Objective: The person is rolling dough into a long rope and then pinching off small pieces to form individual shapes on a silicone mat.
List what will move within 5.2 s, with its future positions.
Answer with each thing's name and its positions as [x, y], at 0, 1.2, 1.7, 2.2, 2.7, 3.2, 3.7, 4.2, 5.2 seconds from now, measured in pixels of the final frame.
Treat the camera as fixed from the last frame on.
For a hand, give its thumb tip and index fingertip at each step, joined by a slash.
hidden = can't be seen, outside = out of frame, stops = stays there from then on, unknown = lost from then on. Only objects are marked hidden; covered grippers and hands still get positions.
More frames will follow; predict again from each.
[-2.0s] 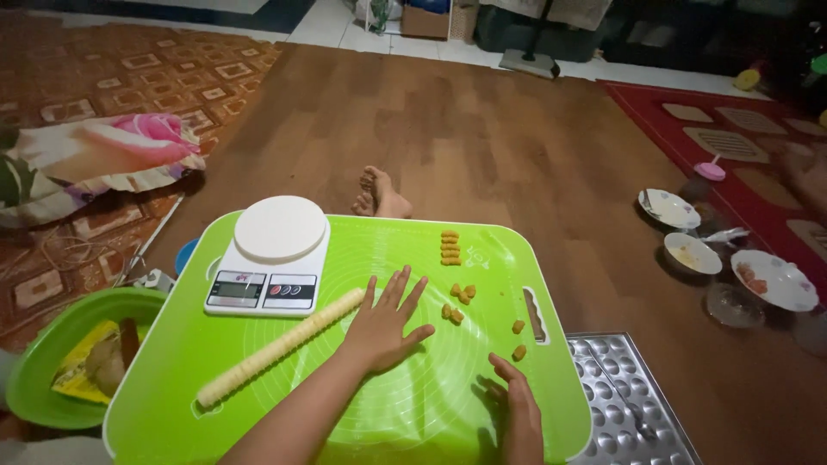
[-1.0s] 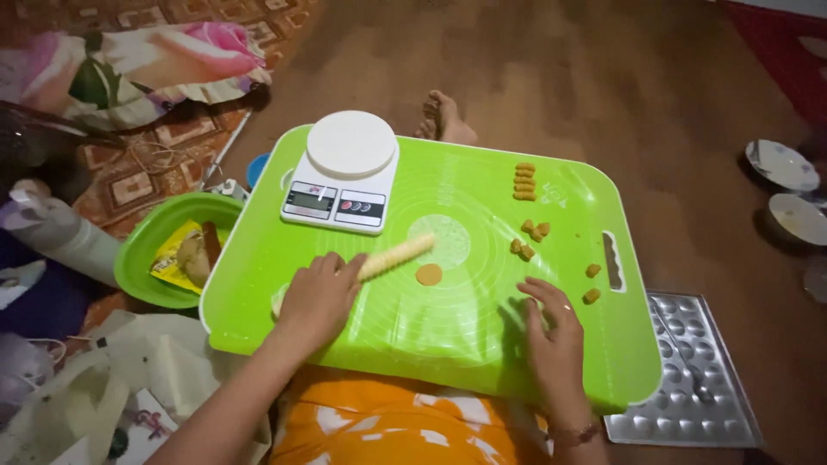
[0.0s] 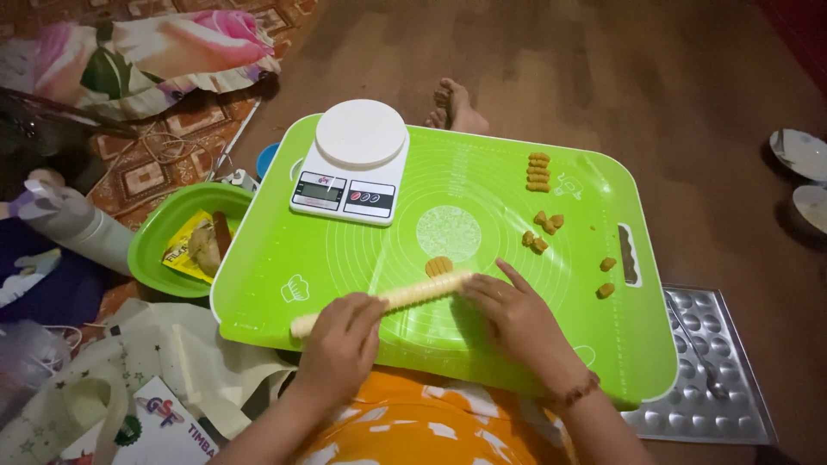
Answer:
cream ridged rolling pin: [384, 301] [348, 252] stops
orange dough piece: [439, 267] hidden hidden hidden hidden hidden hidden hidden [481, 224]
left hand: [375, 323]/[385, 300] [378, 257]/[383, 234] [423, 254]/[432, 246] [423, 255]/[430, 250] [419, 253]/[428, 247] [414, 251]/[426, 246] [410, 249]/[422, 245] [408, 248]/[419, 244] [476, 233]/[470, 215]
right hand: [486, 312]/[458, 289] [430, 265]/[429, 264] [435, 272]/[427, 256] [434, 274]/[432, 269] [438, 276]/[436, 274] [439, 276]/[435, 274] [440, 275]/[439, 279] [440, 279]/[439, 277] [499, 218]/[496, 216]

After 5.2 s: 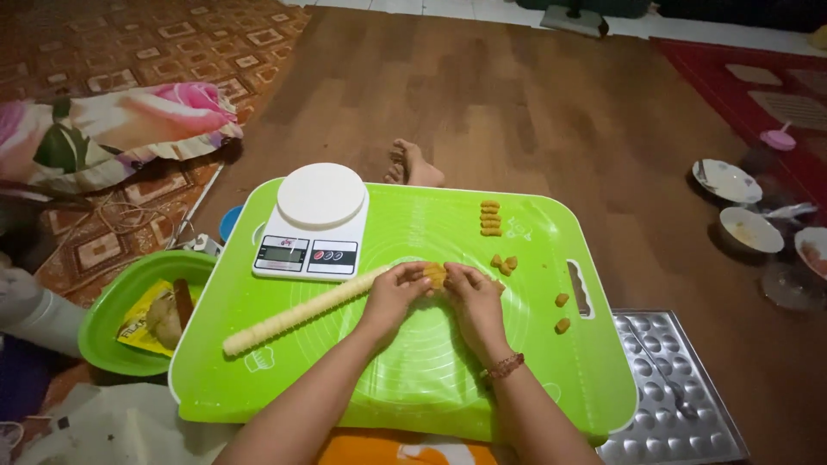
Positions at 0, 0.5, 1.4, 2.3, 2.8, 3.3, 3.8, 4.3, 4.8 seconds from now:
right hand: [450, 268]/[449, 266] [442, 274]/[436, 271] [436, 283]/[430, 275] [437, 285]/[437, 272] [439, 284]/[443, 271] [435, 287]/[437, 275] [431, 287]/[430, 275] [435, 289]/[439, 273] [430, 291]/[433, 280]

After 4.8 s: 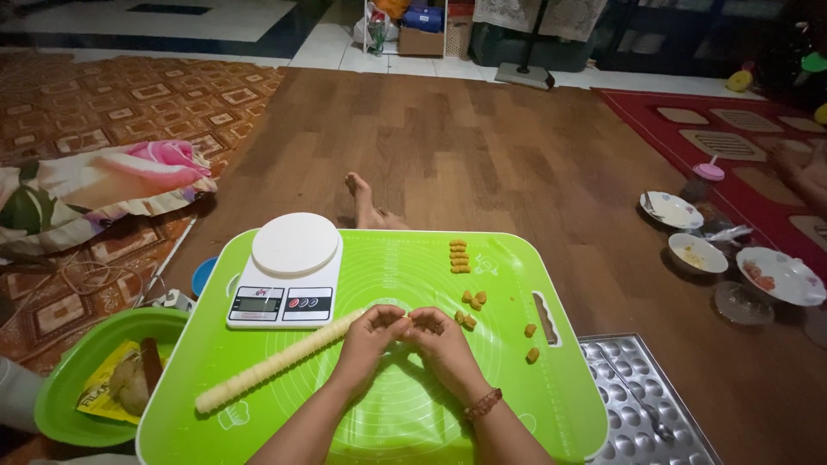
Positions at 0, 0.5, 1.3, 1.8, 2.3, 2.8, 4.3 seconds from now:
right hand: [403, 331]/[405, 321] [415, 326]/[418, 308] [411, 329]/[411, 314] [403, 334]/[409, 312] [402, 337]/[402, 319] stops

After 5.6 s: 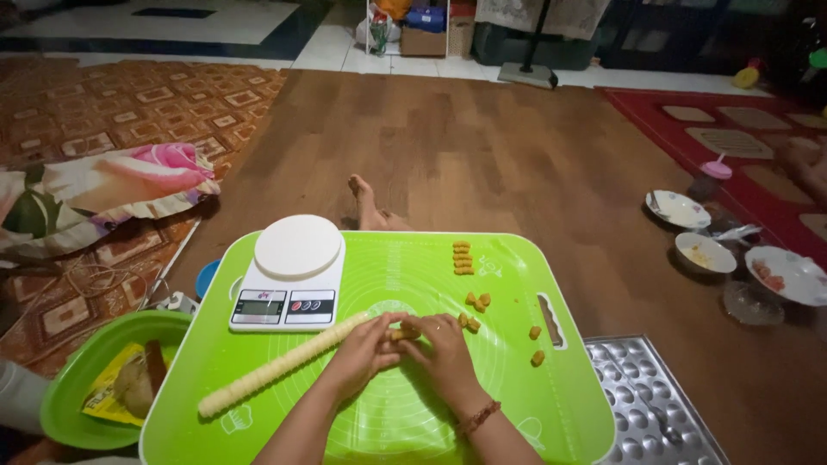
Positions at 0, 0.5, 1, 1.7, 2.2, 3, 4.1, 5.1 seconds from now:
orange dough piece: [402, 335] [407, 334] [405, 336] [401, 340] [401, 338] [406, 340] [415, 330] [463, 277]
left hand: [389, 317]/[410, 315] [385, 317]/[401, 308] [405, 340]/[414, 320] [393, 329]/[411, 318] [393, 331]/[409, 318] [394, 331]/[409, 314] [386, 322]/[404, 314] [414, 305]/[412, 299]
right hand: [400, 345]/[399, 322] [404, 344]/[411, 306] [403, 351]/[399, 342] [406, 346]/[403, 326] [404, 349]/[402, 335] [401, 349]/[396, 333] [415, 339]/[410, 322] [499, 274]/[495, 264]

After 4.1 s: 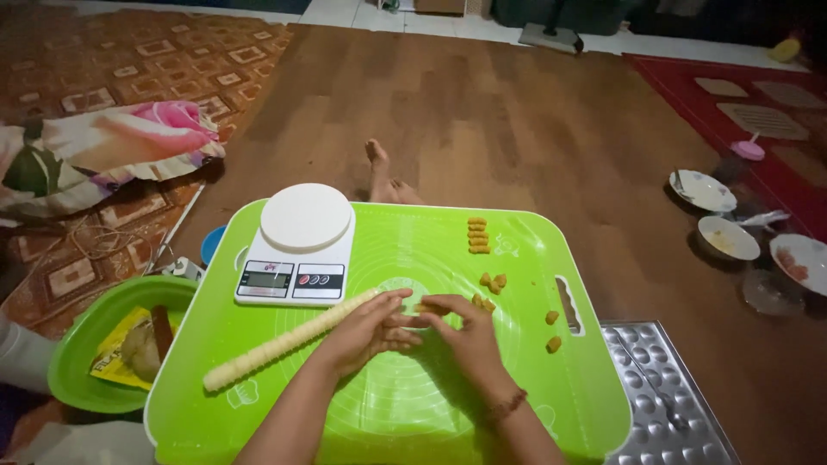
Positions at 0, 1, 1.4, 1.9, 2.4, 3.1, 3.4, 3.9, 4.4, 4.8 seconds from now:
orange dough piece: [424, 309] [473, 256] [478, 255] [478, 250] [480, 257] stops
left hand: [395, 299]/[413, 292] [425, 283]/[422, 277] [462, 251]/[452, 243] [467, 244]/[457, 241] [455, 255]/[456, 249] [420, 285]/[427, 270] [399, 310]/[373, 268] [394, 311]/[354, 263] [373, 310]/[340, 266] [425, 300]/[412, 246]
right hand: [425, 319]/[420, 301] [512, 254]/[508, 243] [493, 265]/[493, 257] [490, 257]/[488, 248] [518, 264]/[510, 254] [425, 303]/[402, 307] [429, 323]/[426, 259] [473, 316]/[439, 255] [453, 383]/[428, 286] [469, 310]/[471, 274]

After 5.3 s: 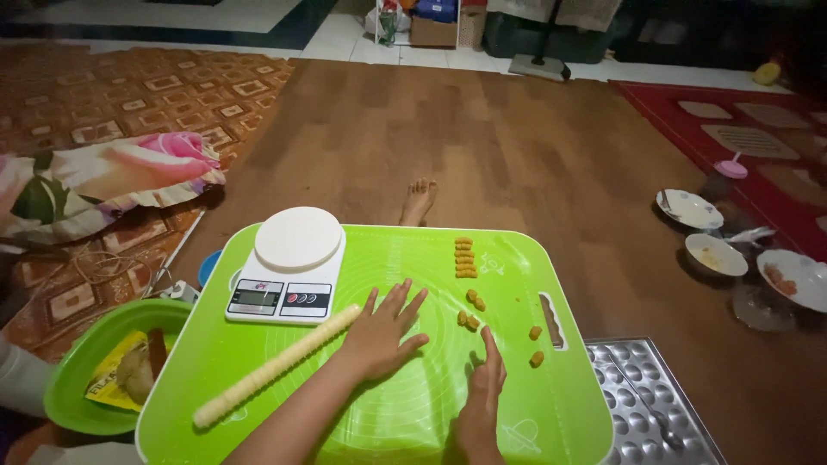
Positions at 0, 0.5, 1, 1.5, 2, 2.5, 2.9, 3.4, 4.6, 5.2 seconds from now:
cream ridged rolling pin: [279, 366] [279, 366] [279, 366] [279, 366] [292, 364] [311, 357] [315, 374] [333, 407] [277, 369] [277, 366]
left hand: [427, 339]/[423, 291] [438, 324]/[424, 277] [441, 325]/[427, 277] [446, 342]/[439, 284] [314, 363]/[305, 330] [335, 361]/[335, 341] [340, 380]/[347, 353] [340, 425]/[341, 391] [297, 373]/[288, 347] [296, 370]/[286, 344]
right hand: [481, 365]/[483, 330] [481, 360]/[474, 330] [477, 361]/[469, 331] [471, 365]/[465, 337] [449, 358]/[445, 341] [386, 345]/[359, 315] [419, 361]/[367, 338] [436, 363]/[417, 355] [363, 361]/[363, 366] [358, 361]/[363, 368]

